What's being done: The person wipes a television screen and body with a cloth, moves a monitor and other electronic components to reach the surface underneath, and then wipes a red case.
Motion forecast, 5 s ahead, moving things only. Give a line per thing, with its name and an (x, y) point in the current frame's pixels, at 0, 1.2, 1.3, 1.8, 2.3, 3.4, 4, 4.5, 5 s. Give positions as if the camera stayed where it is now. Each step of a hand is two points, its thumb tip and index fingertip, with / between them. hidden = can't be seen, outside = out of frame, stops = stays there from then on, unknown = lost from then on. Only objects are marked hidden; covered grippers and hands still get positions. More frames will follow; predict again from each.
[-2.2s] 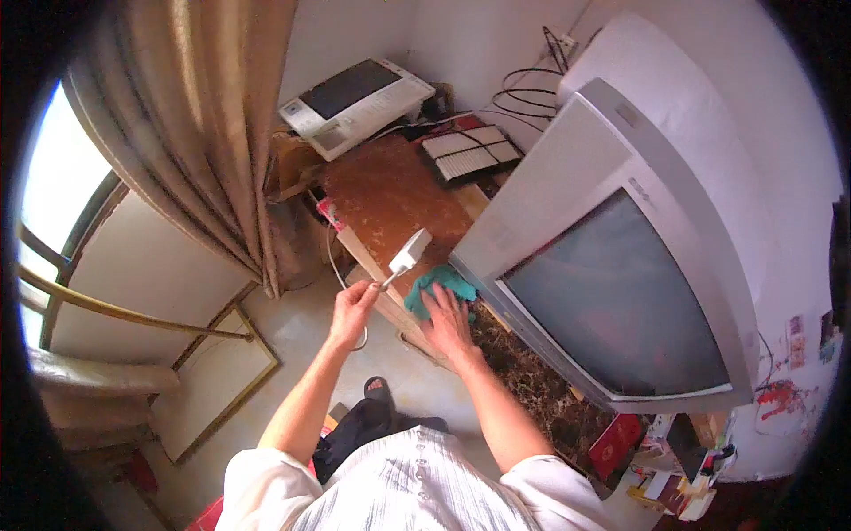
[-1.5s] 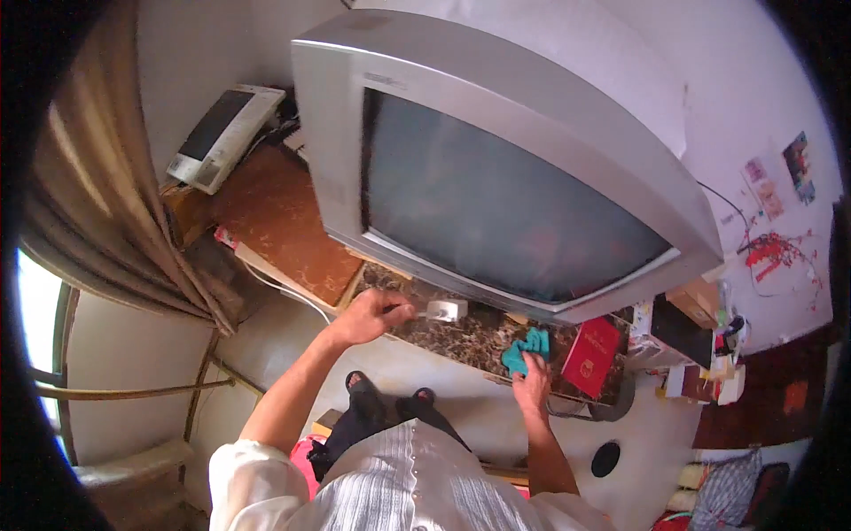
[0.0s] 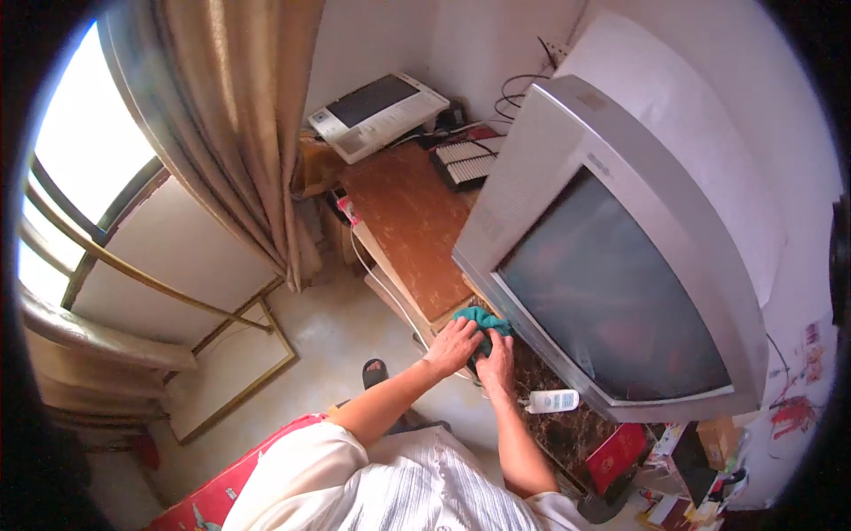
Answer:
teal cleaning cloth: (481, 323) (388, 208) (386, 214) (430, 285) (365, 215) (459, 215) (437, 241) (492, 241) (479, 280)
left hand: (472, 345)/(477, 339) (371, 230)/(373, 213) (375, 241)/(372, 222) (416, 320)/(422, 307) (366, 239)/(368, 225) (487, 241)/(492, 238) (448, 274)/(445, 270) (490, 253)/(501, 244) (487, 298)/(495, 288)
right hand: (479, 351)/(489, 329) (394, 235)/(385, 216) (397, 243)/(387, 225) (443, 320)/(435, 308) (391, 245)/(386, 236) (425, 304)/(436, 277) (430, 298)/(438, 280) (500, 273)/(501, 272) (483, 320)/(495, 302)

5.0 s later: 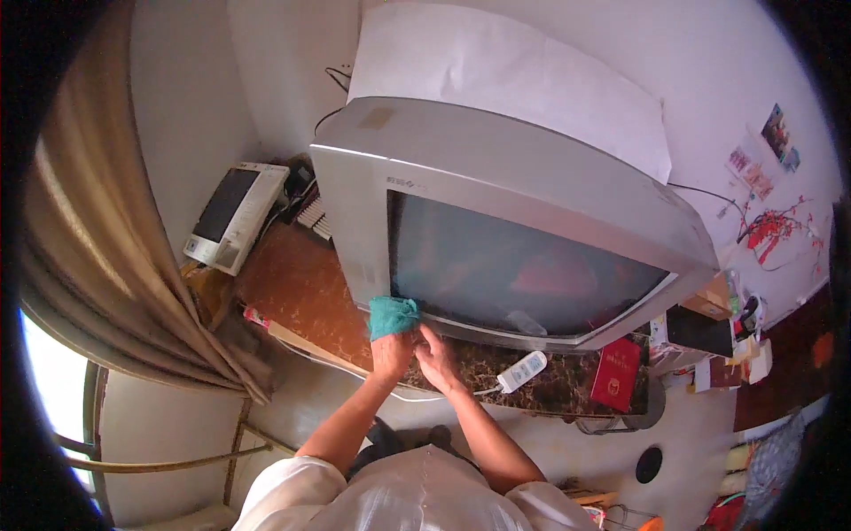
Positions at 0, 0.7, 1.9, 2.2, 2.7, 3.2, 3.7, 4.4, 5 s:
teal cleaning cloth: (392, 316) (520, 345) (619, 271) (481, 282) (457, 296) (374, 259) (373, 358) (372, 337) (338, 333)
left hand: (408, 326)/(410, 314) (530, 365)/(537, 352) (632, 304)/(640, 283) (493, 299)/(496, 275) (473, 317)/(480, 297) (401, 268)/(399, 247) (320, 341)/(353, 324) (349, 350)/(375, 349) (309, 333)/(309, 321)
right hand: (418, 344)/(419, 323) (531, 363)/(538, 347) (636, 289)/(644, 273) (497, 300)/(507, 276) (489, 305)/(501, 294) (418, 273)/(415, 245) (397, 341)/(384, 330) (372, 287)/(360, 287) (351, 326)/(348, 321)

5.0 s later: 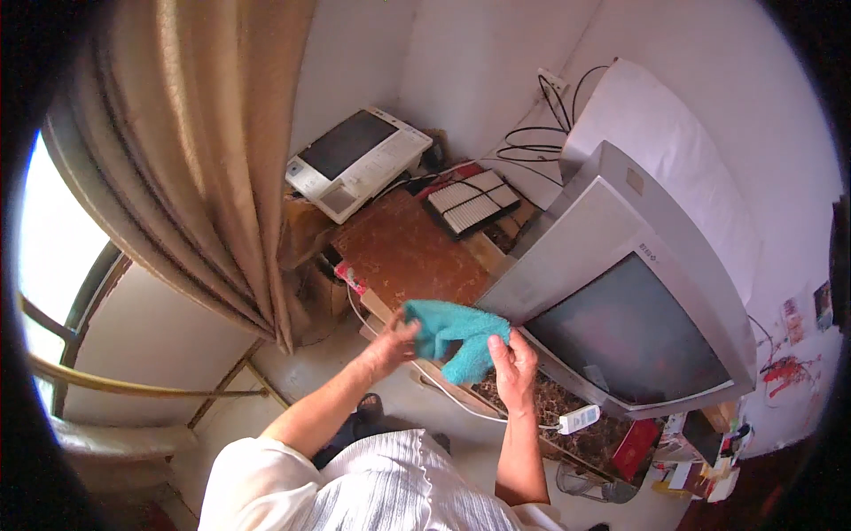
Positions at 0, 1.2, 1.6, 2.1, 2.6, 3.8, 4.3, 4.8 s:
teal cleaning cloth: (456, 335) (408, 316) (424, 308) (456, 283) (454, 287) (420, 296) (377, 262) (454, 333)
left hand: (414, 320)/(405, 304) (369, 291)/(369, 277) (396, 309)/(396, 290) (441, 306)/(451, 285) (483, 295)/(495, 290) (419, 318)/(432, 294) (384, 268)/(387, 246) (466, 348)/(468, 323)
right hand: (498, 339)/(490, 331) (451, 331)/(465, 315) (451, 333)/(457, 318) (441, 306)/(454, 290) (489, 284)/(488, 279) (425, 330)/(431, 311) (388, 364)/(390, 344) (444, 396)/(445, 386)

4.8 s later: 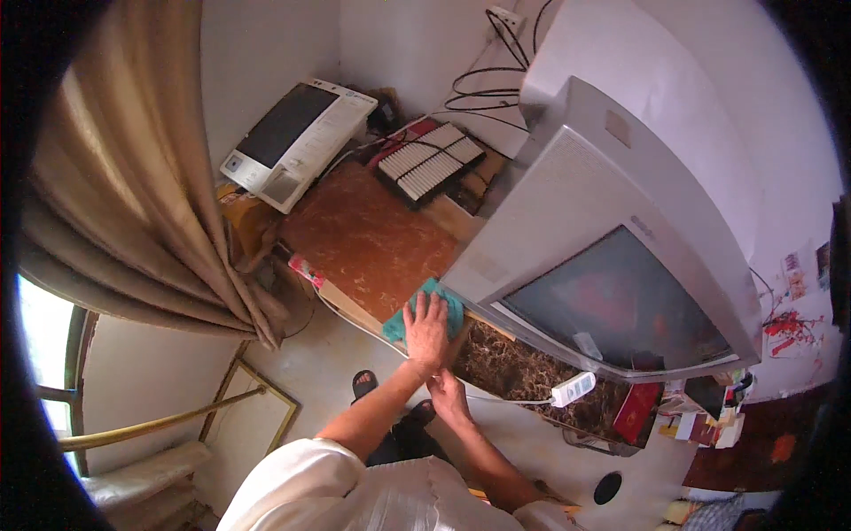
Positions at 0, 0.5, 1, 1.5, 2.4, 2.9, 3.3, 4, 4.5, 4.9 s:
teal cleaning cloth: (427, 311) (431, 315) (462, 332) (417, 381) (446, 348) (419, 409) (443, 327) (436, 398) (423, 358) (425, 420)
left hand: (443, 325)/(441, 298) (433, 331)/(439, 308) (473, 338)/(475, 321) (428, 371)/(418, 361) (482, 334)/(472, 316) (429, 382)/(428, 369) (472, 342)/(476, 321) (441, 381)/(444, 370) (455, 364)/(455, 349) (443, 394)/(439, 383)
right hand: (426, 379)/(426, 368) (440, 391)/(436, 383) (453, 398)/(447, 392) (474, 395)/(466, 389) (488, 346)/(488, 331) (440, 387)/(439, 376) (468, 346)/(479, 321) (459, 394)/(454, 371) (468, 369)/(469, 346) (445, 402)/(452, 377)

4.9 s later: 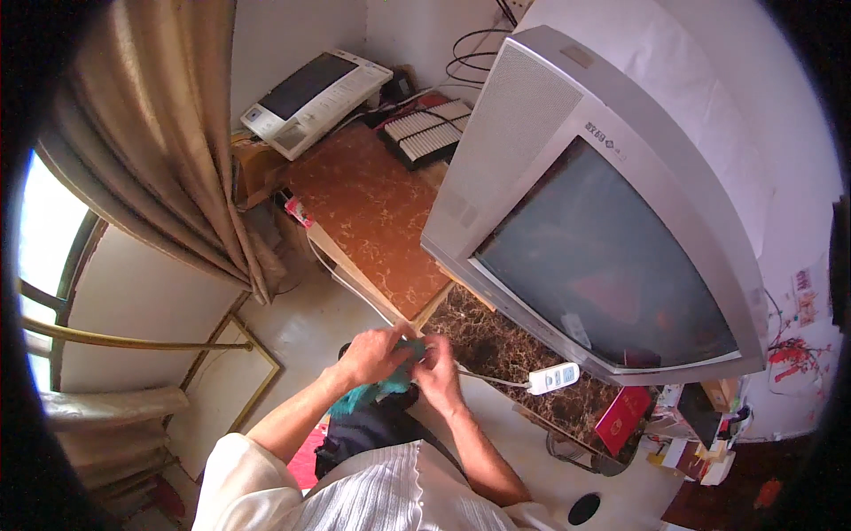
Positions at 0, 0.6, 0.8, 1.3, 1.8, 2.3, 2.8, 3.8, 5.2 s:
teal cleaning cloth: (386, 377) (384, 301) (360, 314) (293, 193) (252, 130) (260, 120) (265, 110) (363, 220) (295, 138)
left hand: (407, 350)/(405, 338) (417, 329)/(424, 315) (399, 320)/(407, 307) (367, 290)/(376, 266) (319, 230)/(315, 208) (340, 253)/(351, 236) (323, 215)/(329, 199) (381, 255)/(387, 247) (295, 139)/(296, 144)
right hand: (411, 364)/(422, 338) (436, 321)/(435, 307) (417, 313)/(418, 299) (381, 283)/(380, 258) (328, 226)/(324, 206) (360, 258)/(360, 242) (336, 219)/(341, 198) (426, 303)/(433, 284) (381, 266)/(383, 241)

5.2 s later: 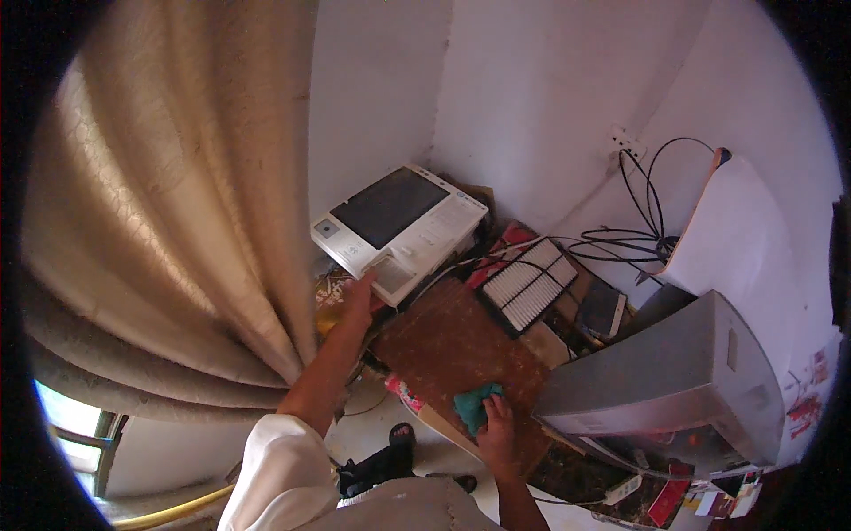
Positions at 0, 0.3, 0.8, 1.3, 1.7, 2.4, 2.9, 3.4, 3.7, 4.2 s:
teal cleaning cloth: (475, 405) (477, 409) (491, 413) (502, 418) (489, 394) (478, 322) stops
white flat monitor device: (399, 230) (398, 231) (409, 237) (409, 237) (409, 237) (399, 224) (399, 227) (391, 220) (380, 219) (404, 204)
beige curtain: (173, 232) (173, 232) (173, 232) (107, 248) (156, 222) (174, 158) stops
left hand: (374, 273)/(372, 273) (372, 272)/(370, 275) (362, 287)/(364, 286) (252, 305)/(248, 298) (312, 304)/(315, 311) (315, 251)/(329, 249) (315, 254)/(325, 253) (311, 244)/(314, 236) (305, 229)/(304, 221) (307, 162)/(311, 154)
right hand: (485, 424)/(487, 401) (484, 421)/(487, 399) (493, 411)/(495, 389) (498, 406)/(497, 384) (499, 395)/(496, 380) (462, 280)/(464, 276) (453, 249)/(452, 251) (459, 245)/(452, 242) (471, 239)/(457, 237) (506, 216)/(486, 215)

